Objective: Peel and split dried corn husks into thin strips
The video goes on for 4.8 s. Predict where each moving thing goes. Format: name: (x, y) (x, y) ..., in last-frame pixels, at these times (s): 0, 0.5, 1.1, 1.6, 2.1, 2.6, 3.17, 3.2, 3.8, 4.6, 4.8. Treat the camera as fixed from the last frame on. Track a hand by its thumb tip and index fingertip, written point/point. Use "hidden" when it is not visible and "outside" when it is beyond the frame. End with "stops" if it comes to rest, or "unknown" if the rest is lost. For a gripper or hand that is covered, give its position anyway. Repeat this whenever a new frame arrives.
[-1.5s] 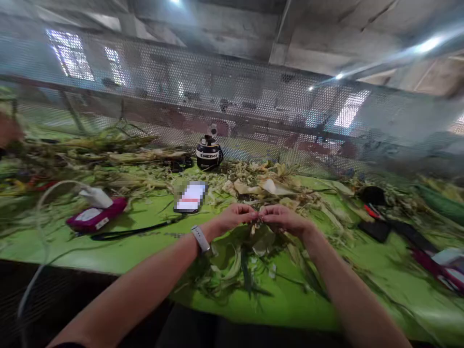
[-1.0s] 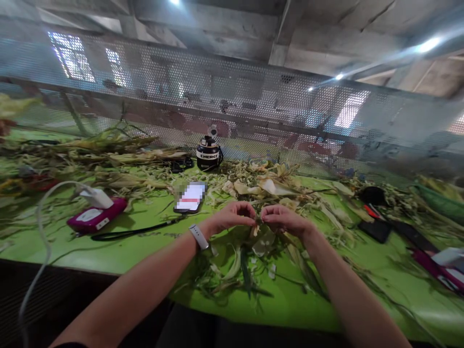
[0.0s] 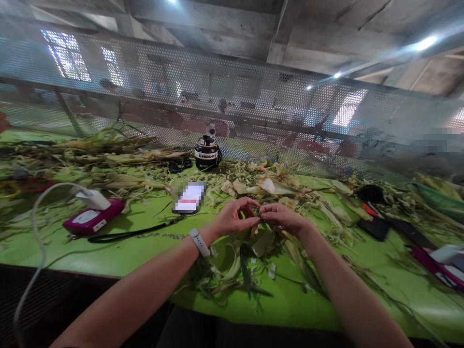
left hand: (259, 221)/(259, 209) (255, 216)/(256, 205) (258, 214)/(257, 205) (252, 221)/(256, 207) (253, 221)/(257, 209) (251, 218)/(254, 213) (251, 219)/(253, 219) (251, 219)/(253, 219) (250, 217)/(253, 208) (258, 220)/(254, 216) (259, 220)/(256, 213)

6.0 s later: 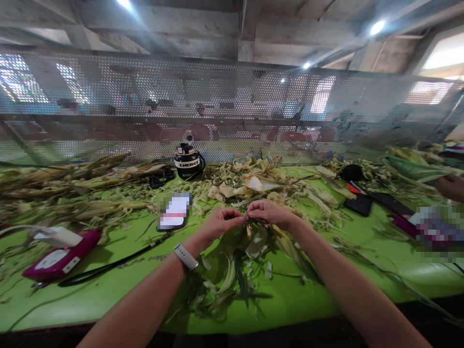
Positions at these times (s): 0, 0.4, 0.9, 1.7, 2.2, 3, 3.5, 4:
small bunch of corn husk strips: (248, 223) (248, 223) (248, 222) (248, 223) (245, 221) (237, 220) (236, 239) (238, 231)
left hand: (247, 220)/(244, 222) (247, 224)/(245, 220) (246, 221)/(248, 216) (246, 222)/(246, 222) (242, 210)/(236, 211) (240, 210)/(235, 212) (231, 238)/(233, 234) (242, 231)/(241, 232)
right hand: (245, 215)/(250, 217) (246, 216)/(250, 218) (246, 217)/(250, 218) (245, 217)/(250, 218) (245, 213)/(249, 215) (248, 227)/(249, 226) (247, 236)/(248, 232) (241, 214)/(244, 215)

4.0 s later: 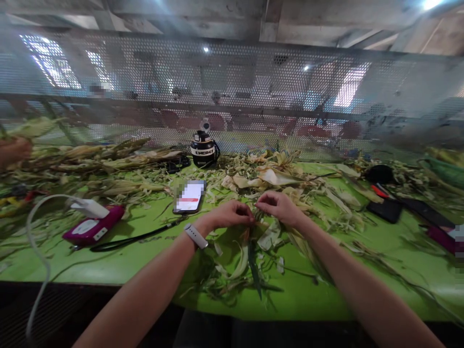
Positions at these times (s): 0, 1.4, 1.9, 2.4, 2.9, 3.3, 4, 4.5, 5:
small bunch of corn husk strips: (251, 222) (248, 214) (253, 215) (255, 208) stops
left hand: (255, 223)/(253, 224) (254, 202)/(253, 200) (256, 202)/(256, 203) (254, 205)/(254, 198) (252, 198)/(248, 191) (250, 208)/(254, 199) (245, 198)/(251, 200) (246, 201)/(251, 202) (249, 204)/(249, 202)
right hand: (254, 206)/(257, 208) (252, 210)/(251, 214) (256, 207)/(256, 211) (253, 199)/(258, 205) (260, 194)/(261, 198) stops

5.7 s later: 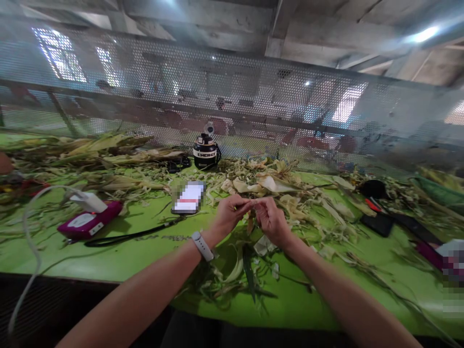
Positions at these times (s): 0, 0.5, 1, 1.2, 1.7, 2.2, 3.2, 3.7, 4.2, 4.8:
small bunch of corn husk strips: (252, 213) (256, 212) (253, 212) (250, 209) (244, 202) (242, 201) (249, 203) (254, 205) (258, 210) (246, 198)
left hand: (254, 205)/(254, 210) (260, 209)/(257, 215) (255, 208)/(251, 210) (248, 201)/(244, 201) (238, 198)/(237, 199) (241, 199)/(234, 198) (246, 196)/(239, 198) (259, 214)/(252, 198) (261, 212)/(255, 221) (249, 195)/(246, 194)
right hand: (257, 205)/(255, 207) (259, 199)/(261, 204) (258, 198)/(258, 203) (256, 202)/(259, 206) (265, 199)/(272, 207) (280, 186)/(281, 197) (263, 199)/(268, 200) (262, 197)/(269, 190) (263, 194)/(273, 192) (261, 197)/(266, 201)

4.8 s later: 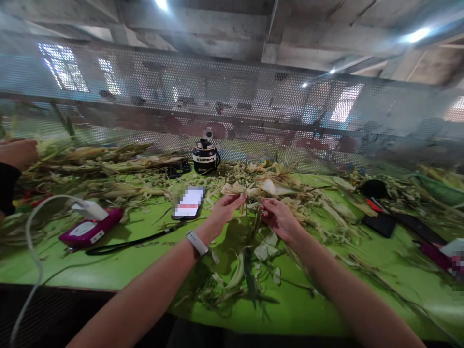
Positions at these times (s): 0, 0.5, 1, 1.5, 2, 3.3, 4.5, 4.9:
small bunch of corn husk strips: (245, 202) (240, 199) (231, 189) (240, 199) (236, 203) (242, 189) stops
black-handled scissors: hidden hidden (275, 217) (273, 218) (280, 213) (271, 194) (265, 208) (269, 210)
left hand: (248, 199)/(245, 198) (246, 200)/(242, 195) (234, 190)/(230, 190) (244, 202)/(240, 197) (241, 200)/(239, 198) (244, 202)/(237, 191) (241, 197)/(232, 187) (240, 199)/(235, 186)
right hand: (260, 200)/(265, 204) (263, 201)/(267, 201) (279, 214)/(280, 215) (280, 222)/(278, 222) (289, 221)/(289, 220) (282, 200)/(280, 192) (270, 218)/(270, 213) (273, 215)/(272, 222)

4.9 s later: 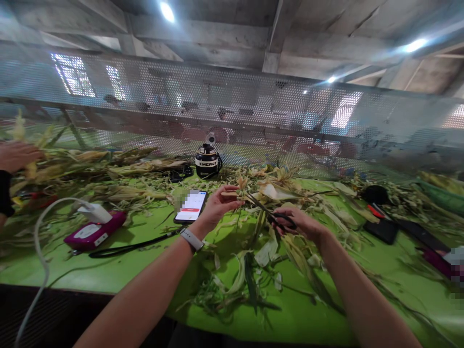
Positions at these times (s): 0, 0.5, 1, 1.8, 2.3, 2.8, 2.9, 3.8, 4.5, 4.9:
small bunch of corn husk strips: (241, 194) (242, 194) (243, 195) (244, 197) (243, 195) (246, 198) (246, 198) (243, 196) (246, 204) (246, 206)
left hand: (242, 204)/(237, 191) (242, 205)/(238, 192) (244, 207)/(240, 193) (246, 211)/(242, 197) (242, 207)/(239, 195) (244, 213)/(242, 199) (244, 213)/(241, 199) (242, 201)/(240, 194) (249, 207)/(246, 208) (249, 208)/(244, 209)
right hand: (274, 220)/(273, 227) (273, 220)/(273, 229) (276, 218)/(272, 226) (272, 221)/(272, 228) (273, 211)/(272, 223) (269, 214)/(271, 226) (270, 214)/(271, 224) (268, 215)/(270, 222) (258, 226)/(264, 226) (256, 226)/(262, 226)

